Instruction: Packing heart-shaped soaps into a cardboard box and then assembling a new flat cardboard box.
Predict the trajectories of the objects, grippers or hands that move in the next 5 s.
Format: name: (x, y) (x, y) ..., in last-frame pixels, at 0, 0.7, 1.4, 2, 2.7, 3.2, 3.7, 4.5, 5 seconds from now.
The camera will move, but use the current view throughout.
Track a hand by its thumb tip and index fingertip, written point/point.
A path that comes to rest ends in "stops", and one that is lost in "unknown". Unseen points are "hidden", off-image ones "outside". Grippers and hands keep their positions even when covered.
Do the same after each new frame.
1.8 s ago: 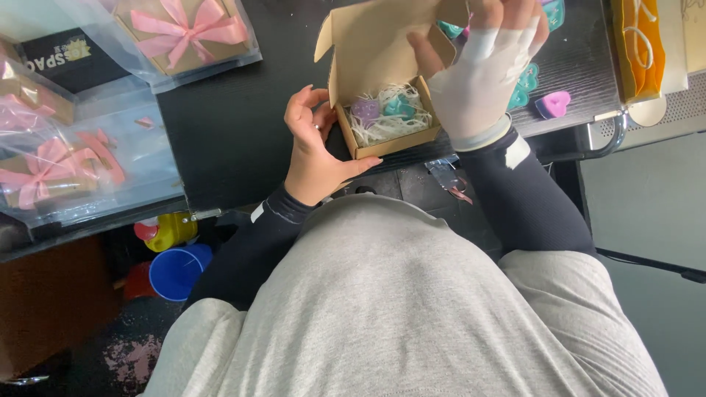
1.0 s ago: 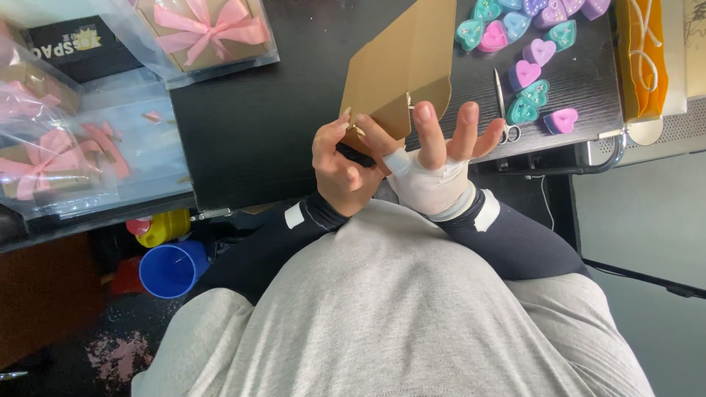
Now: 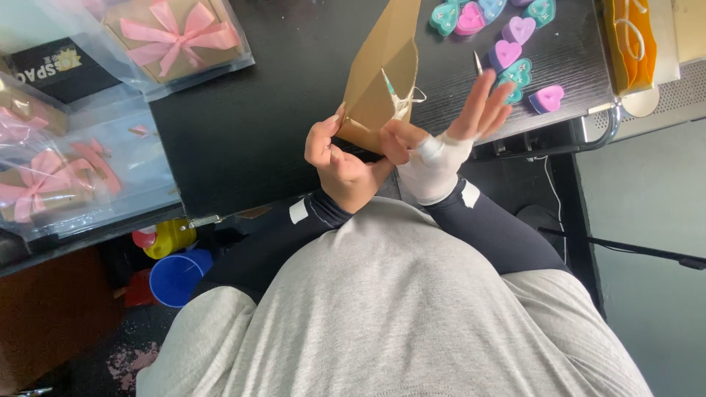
small brown cardboard box with heart soaps: (376, 107) (384, 115) (380, 107) (378, 111) (377, 112) (371, 125) (371, 135) (375, 120) (375, 114)
left hand: (402, 139)/(334, 156) (404, 154)/(339, 155) (364, 160)/(328, 75) (358, 146)/(322, 73) (361, 159)/(329, 90) (346, 134)/(340, 106) (362, 160)/(345, 114) (349, 134)/(321, 78) (352, 140)/(319, 84)
right hand: (386, 129)/(393, 130) (387, 137)/(389, 129) (427, 107)/(463, 80) (408, 175)/(425, 56) (386, 162)/(426, 64) (384, 168)/(393, 104) (388, 163)/(395, 116) (414, 128)/(434, 81) (401, 122)/(439, 55)

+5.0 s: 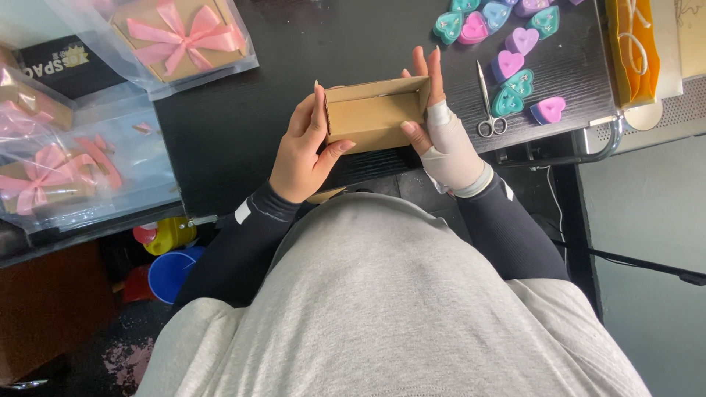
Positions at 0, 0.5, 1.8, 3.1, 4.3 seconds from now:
small brown cardboard box with heart soaps: (376, 116) (379, 119) (382, 116) (375, 118) (367, 148)
left hand: (353, 142)/(321, 85) (356, 141)/(326, 84) (359, 148)/(332, 88) (353, 143)/(344, 133) (359, 183)/(335, 114)
right hand: (402, 125)/(441, 58) (408, 126)/(425, 70) (394, 139)/(408, 73) (394, 139)/(413, 126) (386, 186)/(400, 103)

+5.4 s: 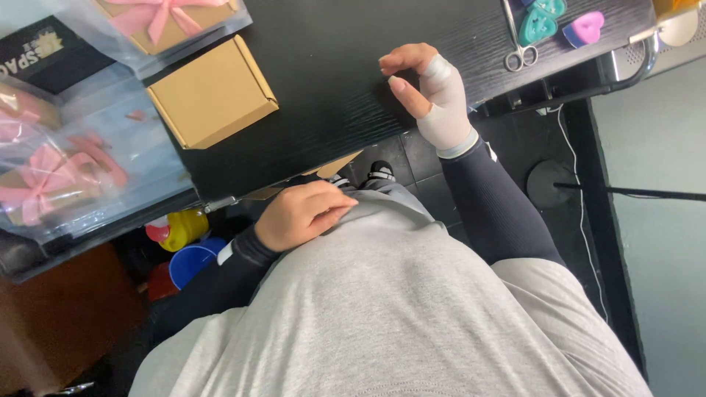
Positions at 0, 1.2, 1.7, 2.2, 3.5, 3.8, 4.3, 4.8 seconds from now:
flat die-cut cardboard box blank: hidden (309, 86) (398, 134) (515, 62) (394, 54) (394, 35) (443, 95) (446, 41)
left hand: (345, 211)/(353, 195) (310, 126)/(308, 120) (318, 158)/(341, 178) (286, 161)/(310, 162) (362, 114)/(337, 62) (359, 113)/(317, 62) (345, 103)/(367, 91) (320, 94)/(293, 60)
right hand: (392, 83)/(389, 62) (454, 123)/(450, 117) (421, 157)/(418, 147) (634, 38)/(648, 23) (446, 133)/(422, 131) (495, 80)/(485, 61) (593, 39)/(524, 2) (532, 84)/(525, 35)

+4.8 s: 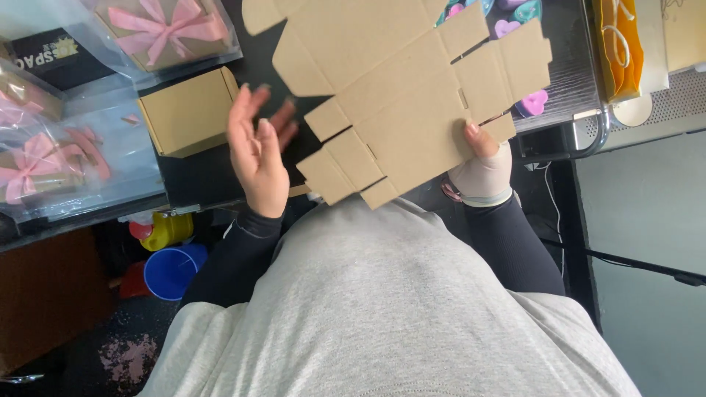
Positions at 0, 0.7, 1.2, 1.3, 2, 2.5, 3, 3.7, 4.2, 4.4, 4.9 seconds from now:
flat die-cut cardboard box blank: (392, 83) (357, 75) (354, 77) (355, 76) (355, 77) (357, 77) (352, 81) (346, 69) (396, 58) (398, 57) (378, 61)
left hand: (267, 123)/(243, 89) (291, 131)/(283, 102) (290, 131)/(286, 104) (291, 132)/(286, 103) (290, 130)/(286, 102) (285, 127)/(281, 97) (284, 127)/(280, 97) (271, 122)/(269, 92) (324, 183)/(322, 166) (317, 183)/(318, 173) (374, 163)/(375, 154)
right hand: (467, 129)/(464, 84) (406, 146)/(407, 128) (331, 168)/(325, 125) (333, 168)/(325, 127) (330, 166)/(325, 120) (395, 151)/(405, 109) (391, 156)/(404, 130) (403, 134)/(385, 118) (428, 107)/(429, 83) (436, 106)/(435, 85) (434, 129)/(433, 108)

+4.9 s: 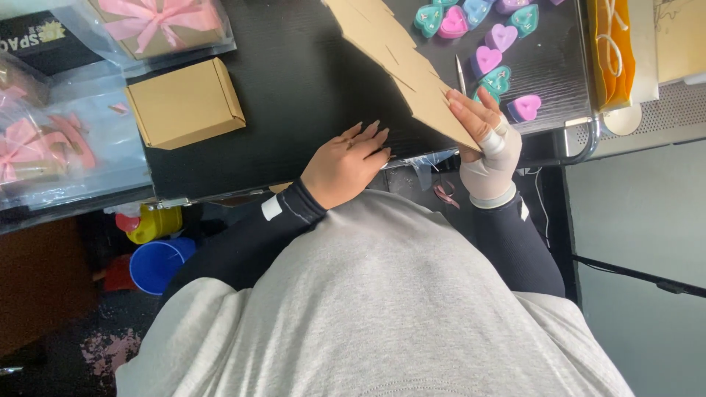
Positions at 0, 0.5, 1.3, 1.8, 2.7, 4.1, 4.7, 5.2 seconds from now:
flat die-cut cardboard box blank: (395, 57) (384, 68) (347, 91) (349, 88) (357, 93) (352, 90) (345, 92) (347, 91)
left hand: (383, 161)/(384, 152) (369, 173)/(374, 164) (96, 156)/(87, 145) (176, 138)/(173, 122) (341, 189)/(336, 166) (308, 152)/(322, 159) (314, 172)/(323, 169) (322, 182)/(288, 136)
right hand: (447, 128)/(449, 106) (449, 130)/(444, 111) (410, 140)/(400, 135) (414, 143)/(395, 138) (394, 186)/(392, 155) (398, 168)/(397, 160) (397, 166)/(369, 137) (382, 177)/(419, 130)

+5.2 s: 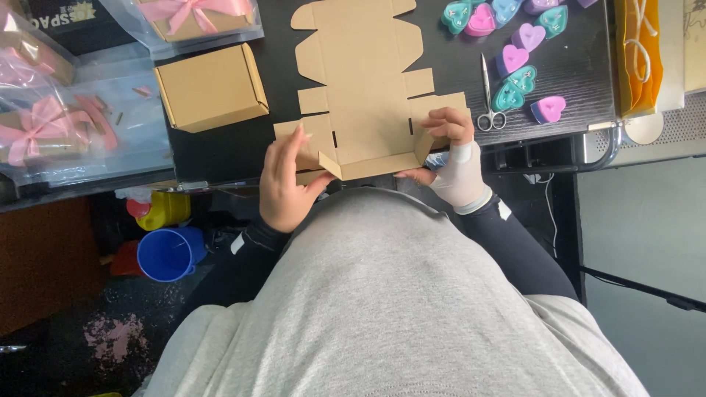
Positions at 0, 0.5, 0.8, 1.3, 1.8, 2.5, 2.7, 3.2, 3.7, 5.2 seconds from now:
flat die-cut cardboard box blank: (366, 88) (365, 87) (365, 88) (373, 71) (368, 71) (373, 71) stops
left hand: (336, 177)/(306, 130) (357, 174)/(333, 137) (353, 179)/(328, 136) (341, 169)/(349, 158) (382, 151)/(377, 131) (403, 145)/(406, 100) (404, 147)/(408, 100) (400, 150)/(403, 109) (407, 149)/(410, 103) (433, 145)/(438, 99)
right hand: (397, 175)/(436, 130) (388, 174)/(396, 115) (424, 176)/(453, 103) (432, 168)/(420, 149) (415, 181)/(413, 146) (427, 146)/(477, 97) (442, 130)/(477, 95) (396, 128)/(410, 76) (451, 110)/(480, 69) (446, 111)/(460, 74)

